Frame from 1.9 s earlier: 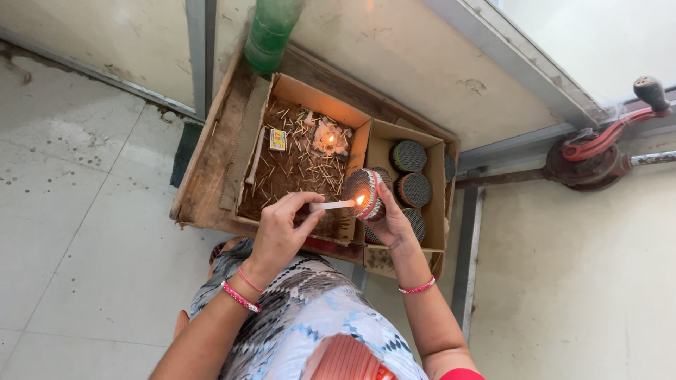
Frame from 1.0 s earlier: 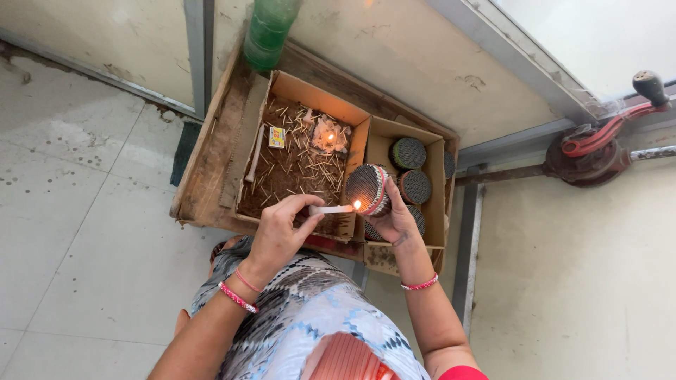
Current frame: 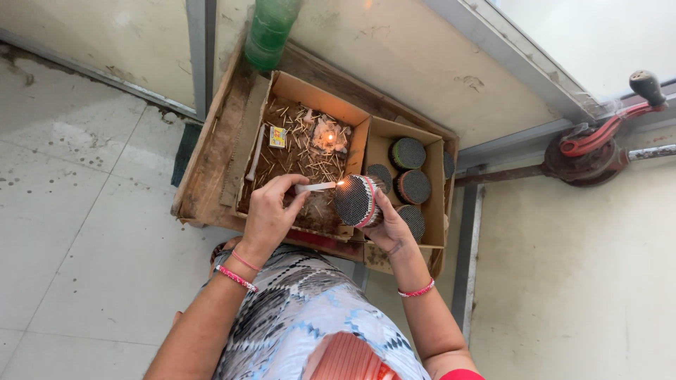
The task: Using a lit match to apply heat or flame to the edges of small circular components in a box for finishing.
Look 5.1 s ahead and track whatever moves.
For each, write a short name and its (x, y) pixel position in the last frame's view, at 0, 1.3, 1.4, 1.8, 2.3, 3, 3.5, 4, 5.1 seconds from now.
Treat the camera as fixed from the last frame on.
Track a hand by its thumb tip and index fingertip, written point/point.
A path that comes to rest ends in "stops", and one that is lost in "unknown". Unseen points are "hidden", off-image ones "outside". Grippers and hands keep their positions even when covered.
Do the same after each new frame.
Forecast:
thin white candle: (315, 187) (286, 229) (283, 230) (276, 215) (300, 194) (332, 175) (330, 189) stops
round bundle with pink band: (359, 201) (391, 153) (382, 153) (391, 150) stops
round bundle with orange band: (412, 187) (412, 187) (412, 187) (405, 188) (410, 195) (342, 208) (358, 202) stops
left hand: (307, 193)/(305, 181) (274, 239)/(269, 228) (271, 239)/(266, 228) (266, 227)/(260, 215) (285, 208)/(283, 198) (317, 192)/(316, 182) (314, 198)/(313, 190) stops
right hand: (381, 192)/(363, 188) (397, 152)/(387, 152) (381, 154)/(372, 156) (385, 192)/(418, 173) (391, 204)/(420, 194) (357, 193)/(332, 189) (371, 209)/(352, 200) (377, 205)/(360, 201) (378, 202)/(363, 201)

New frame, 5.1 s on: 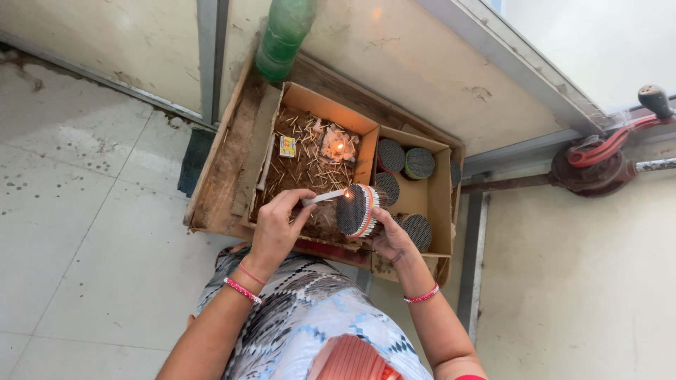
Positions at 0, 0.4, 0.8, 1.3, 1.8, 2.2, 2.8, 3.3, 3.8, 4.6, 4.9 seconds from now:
thin white candle: (323, 196) (330, 202) (332, 206) (337, 207) (327, 201) (323, 197) (343, 209) (327, 200) (342, 208) (324, 199) (339, 208)
round bundle with orange band: (358, 211) (360, 210) (363, 207) (363, 207) (363, 208) (361, 208) (365, 203) (364, 206) (366, 201) (364, 203) (368, 198)
left hand: (313, 207)/(311, 195) (319, 212)/(318, 201) (319, 216)/(319, 205) (323, 219)/(324, 207) (315, 213)/(315, 202) (311, 208)/(311, 197) (327, 219)/(328, 208) (315, 211)/(315, 201) (327, 218)/(328, 206) (310, 210)/(311, 199) (324, 217)/(326, 205)
right hand: (376, 208)/(361, 207) (378, 206)/(362, 204) (380, 203)/(364, 203) (380, 204)/(365, 203) (383, 205)/(368, 202) (382, 206)/(365, 204) (385, 201)/(368, 199) (386, 203)/(368, 201) (386, 197)/(369, 196) (388, 199)/(370, 196) (387, 193)/(370, 191)

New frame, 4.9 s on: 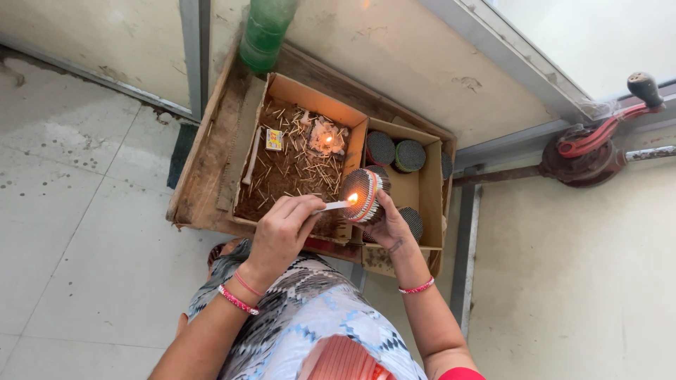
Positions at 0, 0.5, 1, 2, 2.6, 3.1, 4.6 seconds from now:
thin white candle: (334, 206) (330, 204) (335, 205) (337, 210) (326, 204) (322, 190) (335, 193)
left hand: (319, 215)/(320, 204) (314, 214)/(317, 203) (318, 215)/(321, 202) (321, 218)/(323, 207) (311, 212)/(313, 202) (308, 199)/(309, 187) (318, 204)/(321, 194)
right hand: (382, 191)/(364, 189) (385, 192)/(366, 190) (385, 189)/(366, 187) (391, 185)/(371, 182) (394, 188)/(372, 181) (386, 194)/(364, 189) (371, 202)/(356, 201)

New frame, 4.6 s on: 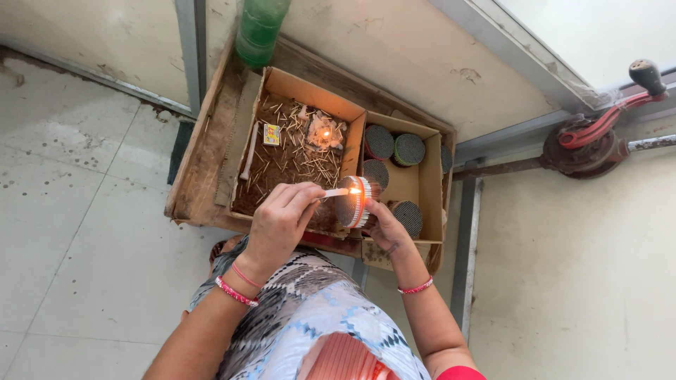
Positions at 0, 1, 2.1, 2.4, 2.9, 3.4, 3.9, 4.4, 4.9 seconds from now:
thin white candle: (334, 192) (334, 206) (335, 167) (335, 164) (341, 162) (347, 159) stops
round bundle with orange band: (356, 202) (361, 198) (339, 204) (345, 207) (321, 203) (348, 200) (324, 202) (351, 200) (352, 201)
left hand: (317, 204)/(320, 193) (317, 216)/(322, 204) (309, 192)/(313, 188) (340, 173)/(332, 132) (356, 182)/(341, 138) (338, 169)/(322, 130) (359, 169)/(346, 126) (334, 159)/(312, 121) (348, 157)/(333, 110)
right hand: (371, 200)/(357, 200) (381, 196)/(364, 194) (372, 198)/(332, 181) (346, 195)/(328, 182) (352, 184)/(333, 173) (364, 181)/(339, 172) (361, 187)/(340, 177) (370, 180)/(343, 171) (363, 190)/(338, 180)

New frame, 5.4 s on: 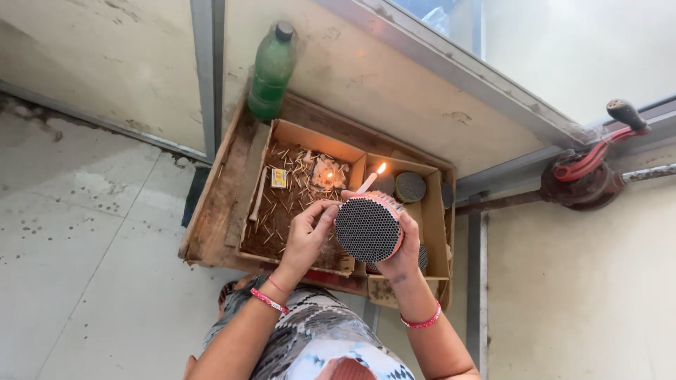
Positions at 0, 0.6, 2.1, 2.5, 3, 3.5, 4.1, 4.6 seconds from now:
thin white candle: (367, 184) (324, 196) (325, 227) (325, 229) (319, 232) (319, 225) (335, 234) (320, 231)
round bundle with orange band: (370, 227) (351, 236) (359, 234) (360, 235) (361, 233) (358, 236) (363, 229) (362, 230)
left hand: (334, 210)/(343, 210) (308, 208)/(312, 200) (314, 239)/(315, 226) (314, 240)/(315, 229) (311, 244)/(310, 232) (309, 237)/(311, 225) (321, 248)/(323, 235) (309, 243)/(311, 233)
right hand: (407, 213)/(357, 197) (375, 222)/(340, 211) (373, 229)/(360, 224) (373, 228)/(360, 226) (378, 228)/(364, 225) (373, 230)/(359, 229) (380, 223)/(365, 221) (383, 224)/(366, 220)

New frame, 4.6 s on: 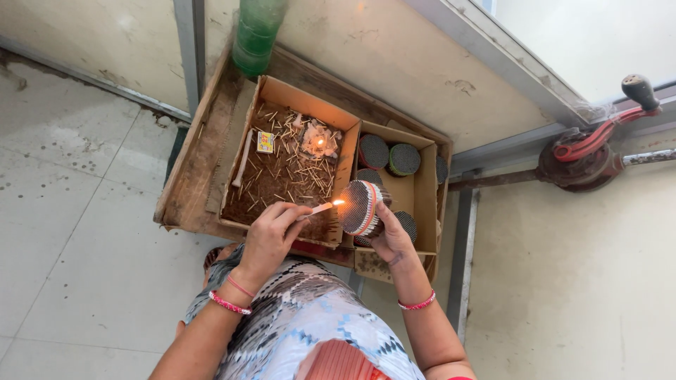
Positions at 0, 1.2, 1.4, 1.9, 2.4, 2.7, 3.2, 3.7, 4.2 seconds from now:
thin white candle: (317, 209) (327, 213) (341, 218) (328, 212) (330, 216) (337, 221) (331, 217) (337, 219) (326, 205)
round bundle with orange band: (360, 208) (362, 206) (365, 203) (367, 202) (371, 200) (372, 199) (372, 199) (371, 200) (365, 205)
left hand: (306, 222)/(307, 211) (311, 228)/(315, 216) (320, 234)/(327, 221) (310, 227)/(314, 216) (310, 230)/(316, 217) (317, 234)/(323, 223) (312, 232)/(317, 219) (317, 233)/(323, 220) (311, 217)/(314, 207)
right hand: (382, 203)/(365, 198) (386, 200)/(368, 194) (386, 197)/(368, 195) (390, 196)/(372, 189) (392, 195)/(372, 188) (395, 193)/(374, 185) (398, 195)/(378, 185) (394, 194)/(375, 186) (389, 199)/(370, 192)

